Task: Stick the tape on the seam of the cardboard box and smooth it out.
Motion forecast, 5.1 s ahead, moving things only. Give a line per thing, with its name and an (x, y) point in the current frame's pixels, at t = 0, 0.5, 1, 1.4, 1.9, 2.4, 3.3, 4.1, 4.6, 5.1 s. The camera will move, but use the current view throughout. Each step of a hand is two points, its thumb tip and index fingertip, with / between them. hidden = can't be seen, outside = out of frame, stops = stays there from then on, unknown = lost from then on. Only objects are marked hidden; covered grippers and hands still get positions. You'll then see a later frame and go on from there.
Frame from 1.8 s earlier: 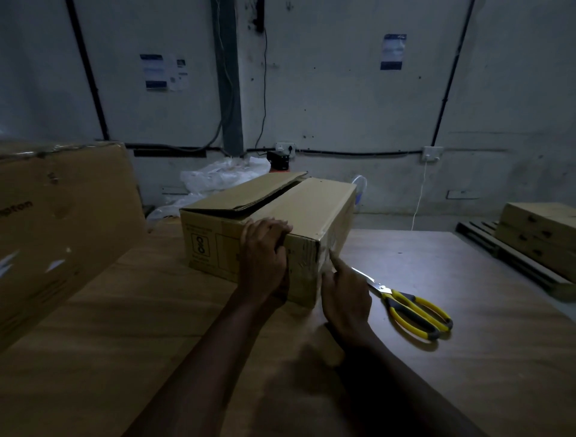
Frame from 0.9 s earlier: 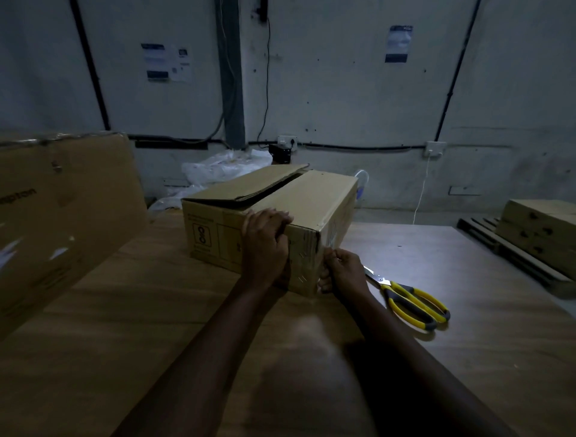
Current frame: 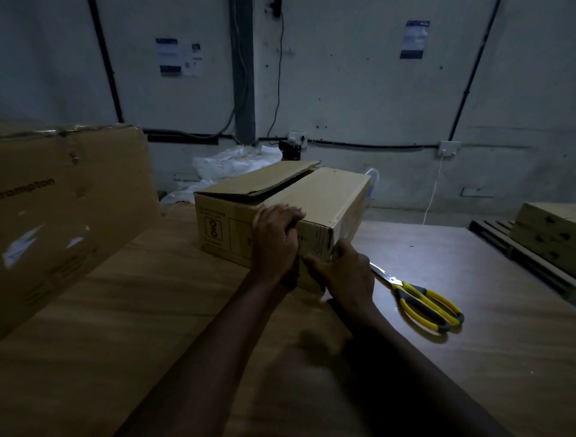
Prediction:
right hand: (304, 257)/(327, 255) (304, 242)/(337, 224) (312, 225)/(329, 219) (329, 221)/(334, 213) (330, 254)/(338, 260) (311, 250)/(326, 253) (326, 250)/(329, 261) (350, 229)/(334, 247) (347, 233)/(332, 253) (341, 234)/(331, 256)

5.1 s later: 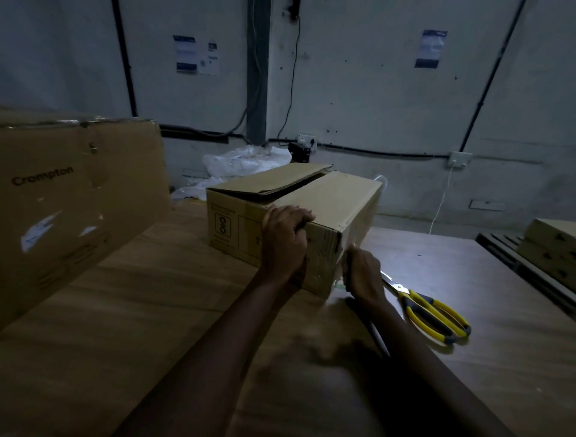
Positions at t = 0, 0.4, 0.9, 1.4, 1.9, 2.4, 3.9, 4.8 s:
left hand: (296, 228)/(313, 216) (303, 218)/(313, 214) (293, 215)/(310, 214) (292, 212)/(309, 214) (292, 212)/(309, 214) (296, 216)/(310, 216) (300, 214)/(313, 214) (295, 213)/(305, 206)
right hand: (351, 238)/(341, 260) (320, 233)/(306, 230) (309, 247)/(302, 243) (299, 262)/(295, 265) (321, 224)/(320, 227) (317, 218)/(342, 198) (311, 245)/(356, 216) (320, 248)/(352, 223)

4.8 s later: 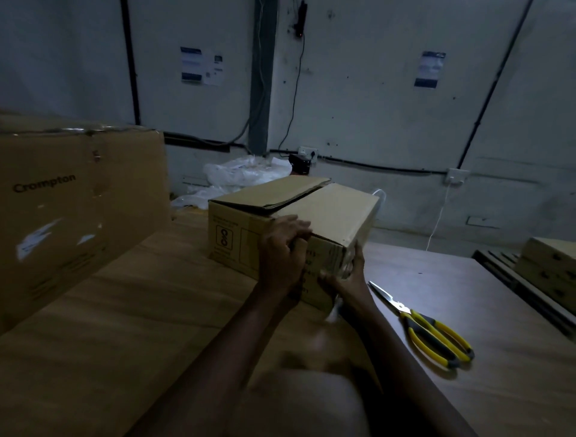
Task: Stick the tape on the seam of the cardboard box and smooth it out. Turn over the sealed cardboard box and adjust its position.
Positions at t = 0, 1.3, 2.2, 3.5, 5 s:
small brown cardboard box with flaps: (294, 231) (293, 231) (317, 222) (315, 213) (302, 239)
left hand: (298, 229)/(309, 222) (259, 212)/(212, 213) (257, 177)/(221, 181) (275, 164)/(253, 169) (318, 220)/(305, 206)
right hand: (321, 264)/(354, 240) (327, 252)/(356, 232) (360, 225)/(389, 227) (396, 218)/(384, 229) (363, 237)/(366, 224)

